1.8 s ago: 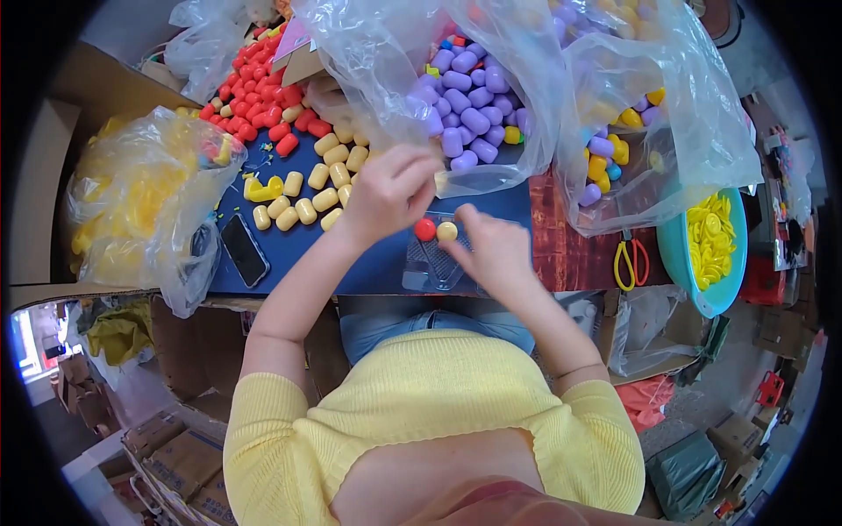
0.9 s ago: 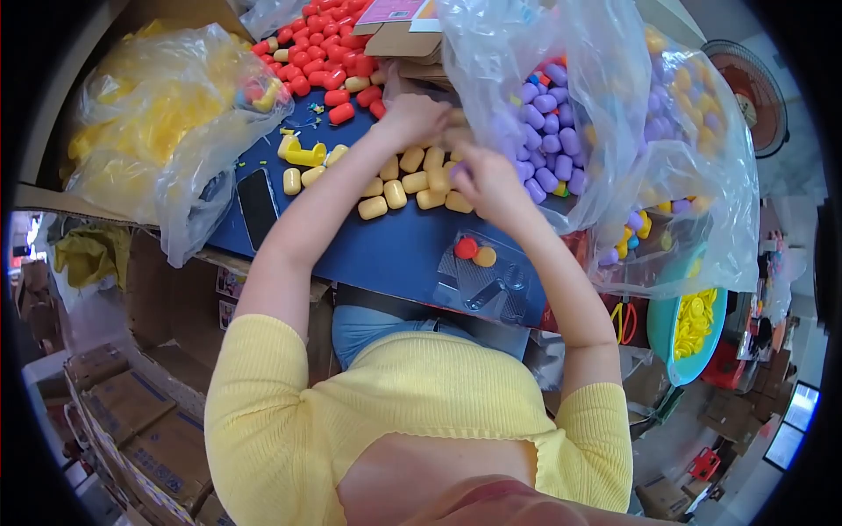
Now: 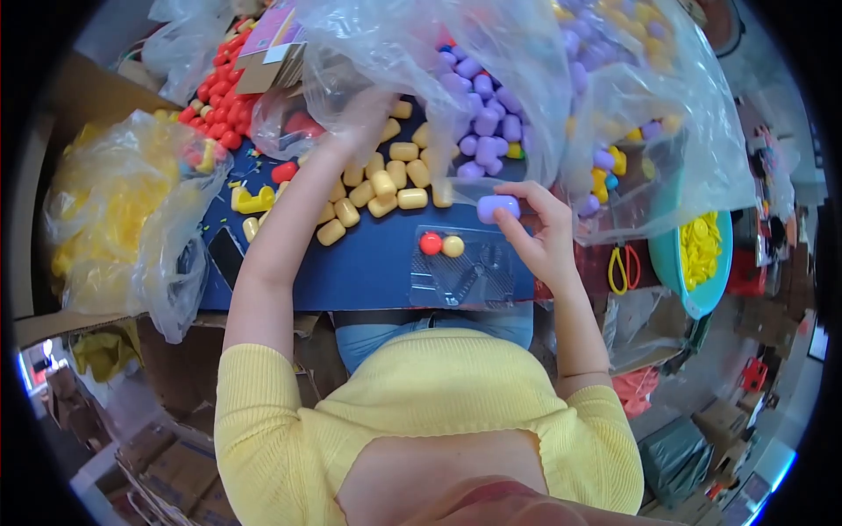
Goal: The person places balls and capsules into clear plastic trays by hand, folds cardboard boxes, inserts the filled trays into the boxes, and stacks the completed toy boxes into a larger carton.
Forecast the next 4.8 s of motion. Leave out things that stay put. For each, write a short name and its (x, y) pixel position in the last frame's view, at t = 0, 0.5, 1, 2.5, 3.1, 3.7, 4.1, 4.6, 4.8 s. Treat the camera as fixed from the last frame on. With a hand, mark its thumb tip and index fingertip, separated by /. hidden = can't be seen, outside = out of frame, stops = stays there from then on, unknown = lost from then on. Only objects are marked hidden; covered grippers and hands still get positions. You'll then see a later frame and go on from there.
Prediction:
purple capsule: (497, 209) (567, 237) (710, 159) (640, 263) (555, 264) (468, 265) stops
yellow capsule: hidden hidden (624, 200) (637, 239) (447, 271) stops
pink capsule: hidden (387, 104) hidden hidden (385, 276) (397, 274) (422, 279) (453, 286) (453, 286)
plastic bag of purple capsules: (467, 99) (488, 126) (488, 126) (488, 126) (488, 126) (488, 126) (488, 126) (488, 126) (467, 91)
plastic bag of mixed capsules: (638, 131) (638, 131) (640, 161) (614, 165) (629, 146) stops
left hand: (404, 96)/(405, 84) (394, 112)/(392, 100) (606, 204)/(625, 202) (647, 131)/(655, 122) (415, 286)/(407, 260) (422, 279)/(408, 265) (467, 304)/(469, 289) (457, 154)/(476, 135) (427, 73)/(429, 55)
right hand: (498, 212)/(496, 190) (576, 246)/(573, 229) (711, 163)/(728, 142) (642, 254)/(651, 230) (465, 282)/(452, 263) (473, 269)/(471, 247) (485, 267)/(487, 251) (489, 127)/(475, 104) (491, 60)/(486, 37)

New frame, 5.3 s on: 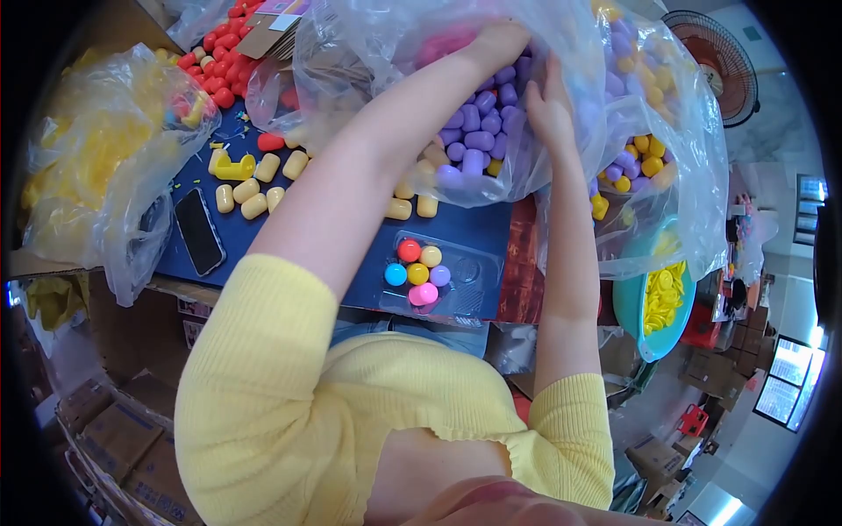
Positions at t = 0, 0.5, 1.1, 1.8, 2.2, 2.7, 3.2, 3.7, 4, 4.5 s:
yellow plastic dispenser part: hidden hidden hidden hidden hidden (364, 287) (505, 291) (476, 270) (473, 264) (472, 263)
printed cardboard toy box: (275, 24) (275, 24) (275, 24) (275, 24) (275, 24) (275, 24) (275, 24) (275, 24) outside (173, 51)
plastic bag of purple capsules: (484, 105) (476, 115) (464, 121) stops
left hand: (519, 40)/(524, 34) (522, 61)/(526, 54) (418, 257)/(419, 230) (124, 195)/(114, 192) (123, 204)/(99, 193) (356, 315)/(363, 263) (468, 297)/(495, 275) (249, 129)/(253, 109) (260, 31)/(246, 27) (157, 86)/(152, 90)
right hand: (533, 85)/(549, 54) (511, 191)/(503, 176) (468, 268)/(471, 240) (449, 274)/(468, 247) (479, 286)/(502, 259) (441, 327)/(447, 285) (504, 313)/(514, 277) (481, 290)/(477, 259) (484, 286)/(480, 249) (457, 279)/(462, 237)

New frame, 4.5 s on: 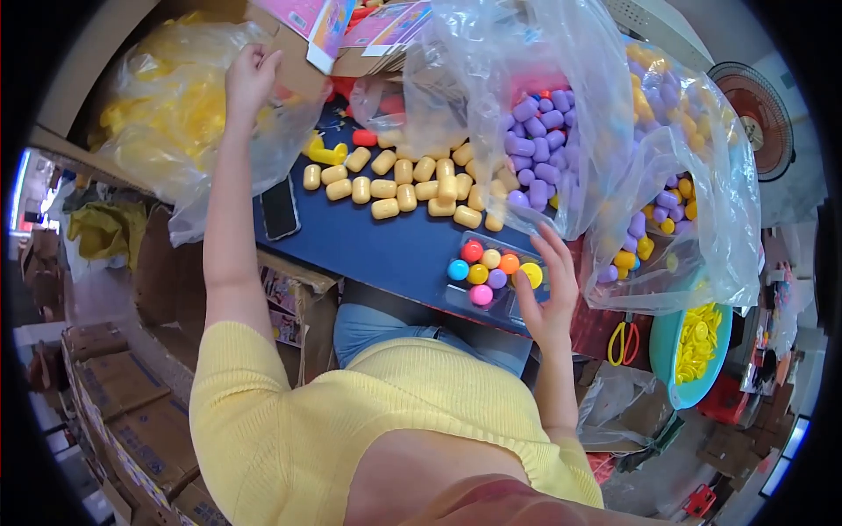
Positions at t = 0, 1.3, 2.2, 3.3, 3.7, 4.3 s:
orange capsule: (509, 264) (509, 264) (509, 264) (509, 264) (515, 274) (523, 288)
yellow plastic dispenser part: (529, 276) (529, 276) (529, 276) (529, 276) (531, 287) (533, 304)
printed cardboard toy box: (300, 33) (306, 330) (334, 328) (306, 291) (347, 281) (455, 316)
left hand: (279, 58)/(271, 61) (329, 277)/(329, 267) (336, 271)/(341, 253) (236, 281)/(207, 265) (420, 297)/(425, 250) (465, 312)/(462, 257)
right hand: (516, 275)/(527, 233) (352, 292)/(358, 256) (380, 281)/(376, 275) (402, 330)/(400, 310) (469, 304)/(472, 251) (508, 330)/(523, 278)

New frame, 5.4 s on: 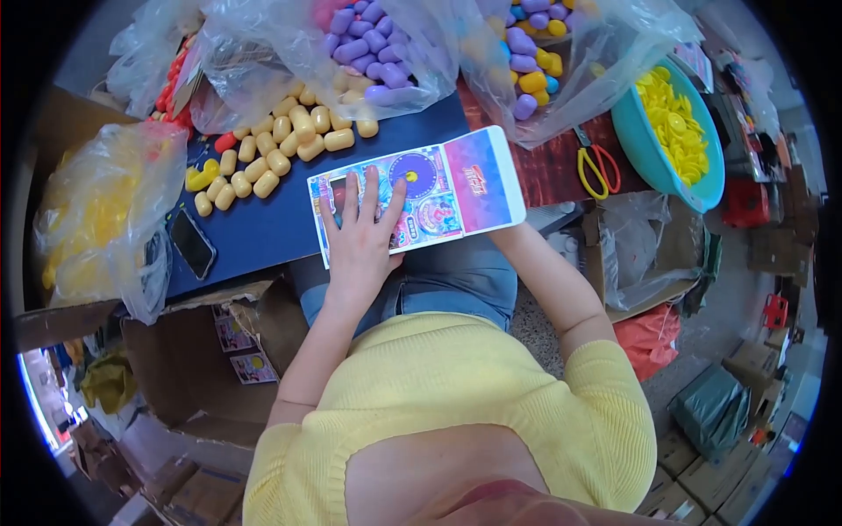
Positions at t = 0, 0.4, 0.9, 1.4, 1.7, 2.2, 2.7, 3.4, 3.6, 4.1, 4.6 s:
printed cardboard toy box: (401, 201) (404, 200) (406, 200) (393, 192) (396, 186) (405, 178) (412, 212) (424, 205) (428, 205) (415, 203) (411, 206)
yellow plastic dial: hidden hidden hidden (440, 177) (442, 165) (433, 127) (448, 183) (452, 175) (455, 176) (442, 172) (429, 170)
right hand: (487, 152)/(451, 149) (682, 137)/(685, 133) (676, 141)/(668, 124) (445, 175)/(422, 158) (431, 160)/(423, 156) (411, 127)/(406, 129) (430, 182)/(425, 181) (435, 187)/(435, 186) (439, 194)/(442, 190) (427, 184)/(436, 180) (433, 169)/(440, 163)

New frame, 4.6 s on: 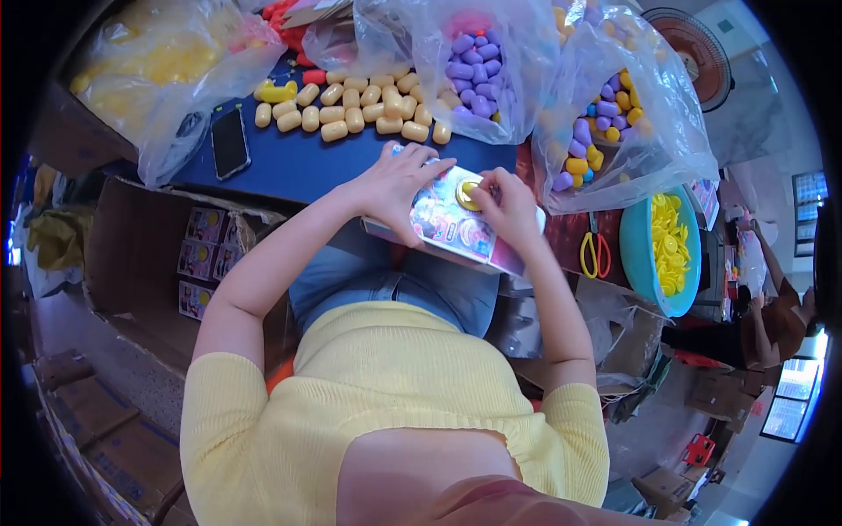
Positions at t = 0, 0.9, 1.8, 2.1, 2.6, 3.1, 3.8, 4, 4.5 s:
printed cardboard toy box: (447, 213) (381, 165) (393, 177) (396, 196) (418, 195) (420, 205) (232, 313) (236, 318) hidden
yellow plastic dial: (470, 195) hidden hidden (404, 154) (460, 200) (467, 201) (249, 310) (247, 317) hidden
left hand: (416, 240)/(448, 160) (354, 153)/(362, 103) (358, 208)/(360, 144) (364, 233)/(363, 172) (364, 212)/(352, 171) (348, 197)/(346, 182) (203, 305)/(204, 304) (214, 317)/(205, 322) (251, 277)/(255, 283)
right hand: (489, 190)/(495, 188) (420, 137)/(410, 100) (416, 191)/(375, 172) (412, 225)/(374, 203) (464, 225)/(466, 191) (440, 212)/(448, 179) (362, 205)/(357, 195) (364, 202)/(359, 195) (506, 277)/(508, 280)

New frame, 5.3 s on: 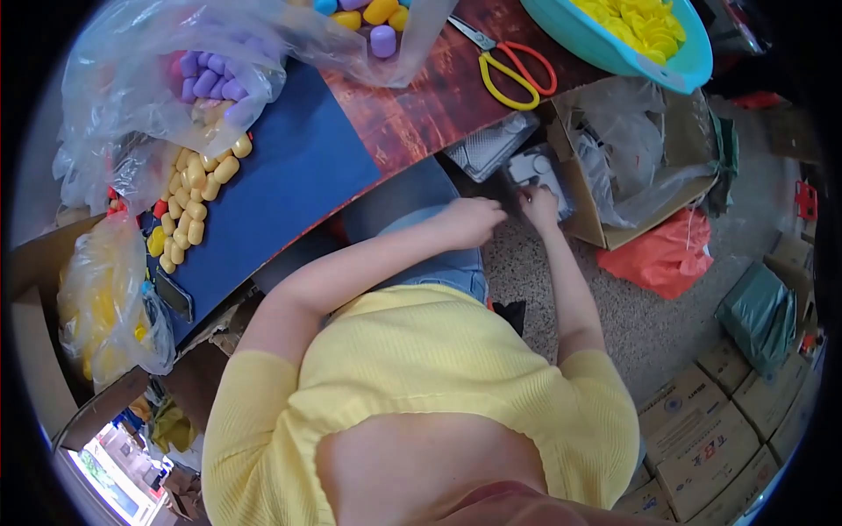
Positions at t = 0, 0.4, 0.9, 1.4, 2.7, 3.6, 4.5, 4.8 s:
clear plastic tray: (539, 181) (558, 185) (313, 177) (247, 195) stops
red capsule: (159, 209) (159, 209) (159, 209) (159, 209) (149, 174) hidden hidden hidden
beige capsule: hidden hidden (147, 284) (133, 266) hidden hidden hidden hidden
plastic bag of purple capsules: (204, 76) (204, 76) (204, 76) (204, 76) (197, 70) (204, 46) (183, 60) (185, 65)
left hand: (483, 226)/(493, 219) (510, 216)/(520, 203) (189, 258)/(189, 245) (147, 260)/(138, 248) (153, 172)/(146, 146) (178, 74)/(174, 66) (112, 55)/(117, 41) (117, 39)/(124, 22)
right hand: (523, 196)/(523, 195) (583, 198)/(580, 198) (342, 215)/(345, 209) (220, 215)/(227, 216) (201, 45)/(199, 39) outside outside outside

